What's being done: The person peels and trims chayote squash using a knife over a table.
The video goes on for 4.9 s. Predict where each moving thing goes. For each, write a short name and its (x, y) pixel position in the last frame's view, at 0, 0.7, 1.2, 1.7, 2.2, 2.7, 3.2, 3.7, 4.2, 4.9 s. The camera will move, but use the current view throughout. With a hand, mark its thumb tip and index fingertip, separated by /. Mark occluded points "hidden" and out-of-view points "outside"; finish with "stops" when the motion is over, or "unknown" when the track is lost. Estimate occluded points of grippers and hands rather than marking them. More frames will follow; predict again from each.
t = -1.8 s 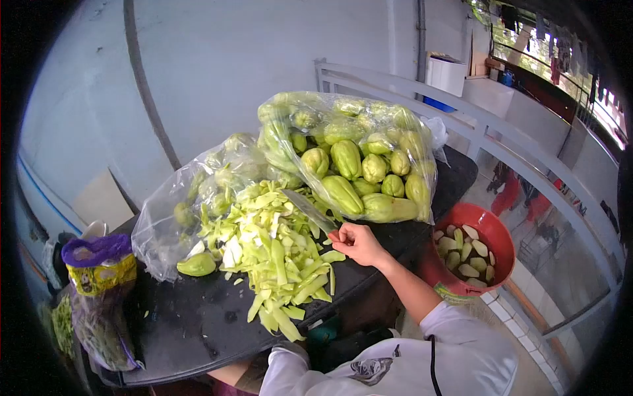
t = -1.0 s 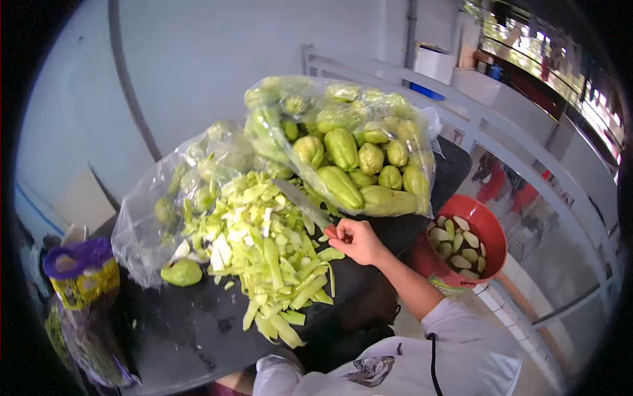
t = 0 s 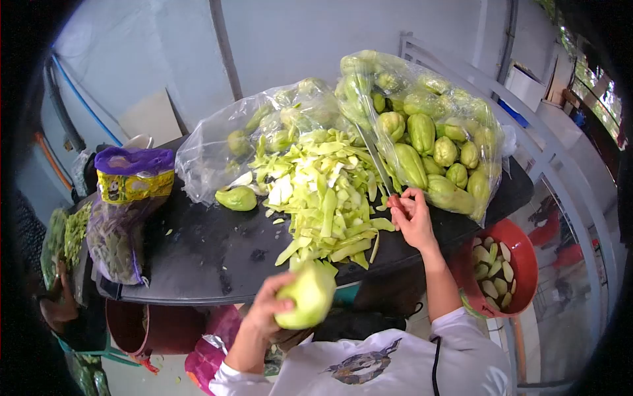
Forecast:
large knife with red handle: (382, 173) (314, 127) (263, 174) (273, 175) (287, 157) (306, 146) (309, 145) (305, 149) (287, 173) (312, 142)
peeled pale green chayote: (306, 295) (277, 148) (265, 164) (265, 166) (276, 177) (279, 174) (283, 174) (284, 177) (283, 176) (271, 171)
left hand: (290, 306)/(303, 278) (264, 146)/(281, 142) (246, 158)/(262, 155) (246, 157)/(266, 155) (259, 160)/(280, 156) (263, 161)/(287, 158) (266, 160)/(290, 158) (267, 161)/(291, 159) (267, 162)/(290, 162) (253, 160)/(276, 155)
right hand: (394, 209)/(402, 196) (331, 166)/(334, 151) (298, 181)/(304, 173) (311, 178)/(320, 175) (321, 165)/(328, 162) (334, 157)/(337, 154) (336, 156)/(340, 156) (335, 159)/(337, 156) (322, 176)/(330, 174) (342, 158)/(346, 153)

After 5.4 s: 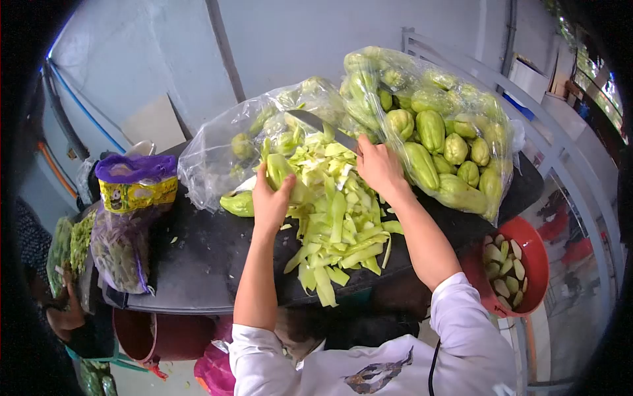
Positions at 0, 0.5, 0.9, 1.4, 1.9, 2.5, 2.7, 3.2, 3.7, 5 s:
large knife with red handle: (331, 132) (330, 142) (343, 157) (322, 119) (332, 113) (319, 122) (307, 128) (309, 126) (300, 137) (287, 161)
peeled pale green chayote: (282, 173) (284, 181) (285, 187) (283, 173) (268, 147) (263, 168) (277, 173) (293, 174) (290, 175) (286, 185)
left hand: (291, 177)/(270, 162) (309, 185)/(333, 153) (277, 167)/(271, 131) (284, 187)/(273, 167) (249, 151)/(269, 143) (244, 166)/(268, 162) (259, 164)/(273, 156) (290, 174)/(294, 162) (287, 176)/(291, 163) (275, 188)/(279, 168)
right hand: (362, 155)/(366, 150) (361, 162)/(365, 156) (373, 178)/(381, 171) (343, 138)/(350, 140) (337, 134)/(341, 139) (331, 147)/(335, 146) (314, 149)/(319, 153) (306, 182)/(316, 152) (303, 194)/(316, 161) (302, 214)/(314, 179)

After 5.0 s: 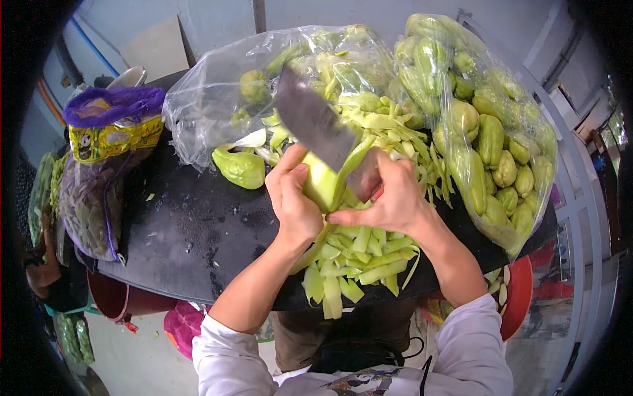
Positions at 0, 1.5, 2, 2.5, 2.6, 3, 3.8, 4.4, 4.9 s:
large knife with red handle: (324, 134) (367, 114) (377, 108) (367, 112) (366, 113) (367, 100) (354, 111) (337, 127) (310, 153)
peeled pale green chayote: (323, 180) (320, 159) (338, 175) (336, 178) (337, 179) (341, 178) (334, 176) (327, 175) (323, 165)
left hand: (301, 173)/(310, 140) (296, 141)/(326, 140) (318, 155)/(348, 149) (318, 159)/(344, 138) (318, 158)/(343, 139) (325, 160)/(344, 139) (316, 161)/(340, 137) (305, 160)/(328, 131) (285, 154)/(322, 141)
right hand: (333, 220)/(357, 169) (374, 159)/(374, 173) (369, 161)/(378, 156) (345, 212)/(364, 158) (344, 214)/(364, 163) (343, 208)/(376, 150) (337, 224)/(359, 172) (328, 224)/(364, 198) (323, 216)/(353, 199)

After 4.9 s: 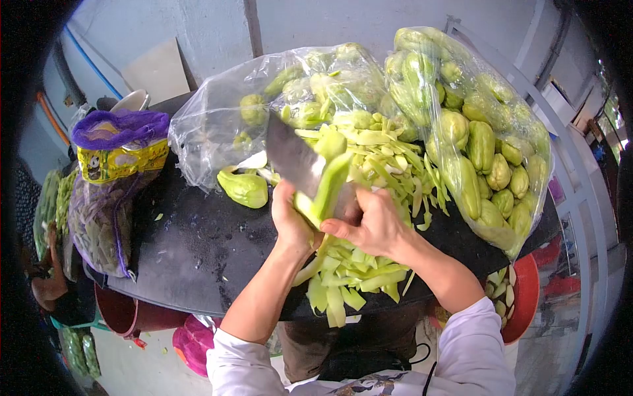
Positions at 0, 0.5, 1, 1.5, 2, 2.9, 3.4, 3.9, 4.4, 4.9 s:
large knife with red handle: (307, 173) (361, 136) (376, 122) (351, 127) (329, 147) (339, 142) (309, 181) (372, 136) (377, 136) (375, 126)
peeled pale green chayote: (319, 183) (315, 177) (339, 192) (328, 188) (321, 193) (326, 191) (319, 176) (304, 171) (301, 172) (328, 191)
left hand: (284, 175)/(317, 161) (287, 162)/(322, 155) (319, 178)/(337, 159) (303, 176)/(319, 151) (299, 174)/(317, 156) (308, 170)/(323, 151) (285, 171)/(304, 148) (272, 160)/(307, 151) (272, 159)/(313, 152) (300, 169)/(339, 172)
right hand: (320, 229)/(348, 212) (379, 152)/(372, 194) (355, 195)/(385, 178) (336, 212)/(373, 190) (327, 235)/(363, 201) (335, 211)/(372, 194) (324, 241)/(355, 208) (378, 168)/(382, 199) (386, 149)/(377, 180) (356, 191)/(369, 162)

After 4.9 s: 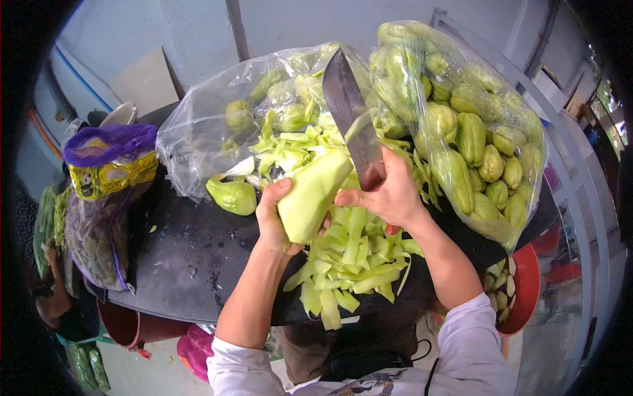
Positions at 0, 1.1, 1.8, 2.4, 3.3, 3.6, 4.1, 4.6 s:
large knife with red handle: (356, 127) (338, 138) (313, 165) (320, 152) (358, 146) (362, 151) (356, 162) (361, 143)
peeled pale green chayote: (312, 196) (308, 199) (296, 200) (294, 195) (302, 184) (304, 185) (296, 176) (284, 169)
left hand: (281, 176)/(323, 175) (278, 181)/(320, 180) (268, 180)/(305, 171) (263, 174)/(303, 164) (273, 169)/(308, 163) (276, 170)/(309, 163) (271, 170)/(305, 159) (260, 168)/(297, 153)
right hand: (339, 194)/(353, 163) (325, 212)/(348, 173) (313, 237)/(341, 200) (315, 224)/(334, 188) (383, 153)/(389, 201) (375, 155)/(394, 202) (372, 157)/(375, 175) (365, 167)/(367, 157)

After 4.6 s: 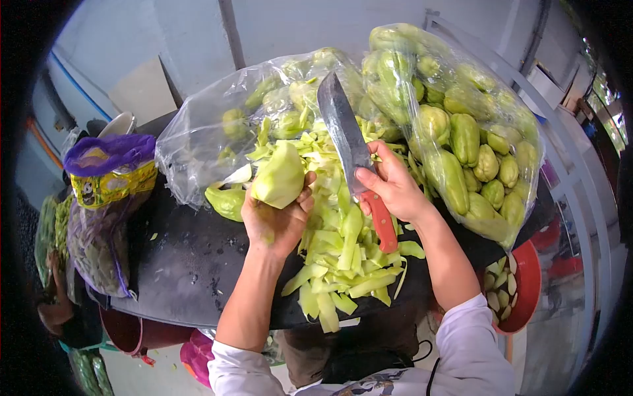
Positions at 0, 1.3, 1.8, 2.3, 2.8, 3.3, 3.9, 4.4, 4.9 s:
large knife with red handle: (352, 148) (296, 175) (291, 184) (291, 202) (280, 222) (283, 206) (281, 207) (284, 205) (280, 193)
peeled pale green chayote: (279, 176) (267, 186) (272, 189) (273, 187) (261, 185) (268, 190) (267, 192) (270, 194) (282, 196)
left hand: (256, 176)/(291, 160) (236, 172)/(276, 176) (242, 173)/(281, 178) (232, 174)/(272, 174) (219, 175)/(239, 153) (232, 175)/(247, 161) (236, 177)/(251, 164) (237, 177)/(255, 166) (249, 182)/(268, 173)
right hand: (357, 172)/(359, 162) (329, 206)/(336, 191) (326, 212)/(333, 199) (321, 217)/(322, 209) (312, 226)/(312, 216) (317, 224)/(310, 217) (314, 222)/(310, 216) (314, 226)/(315, 221) (312, 218)/(316, 212)

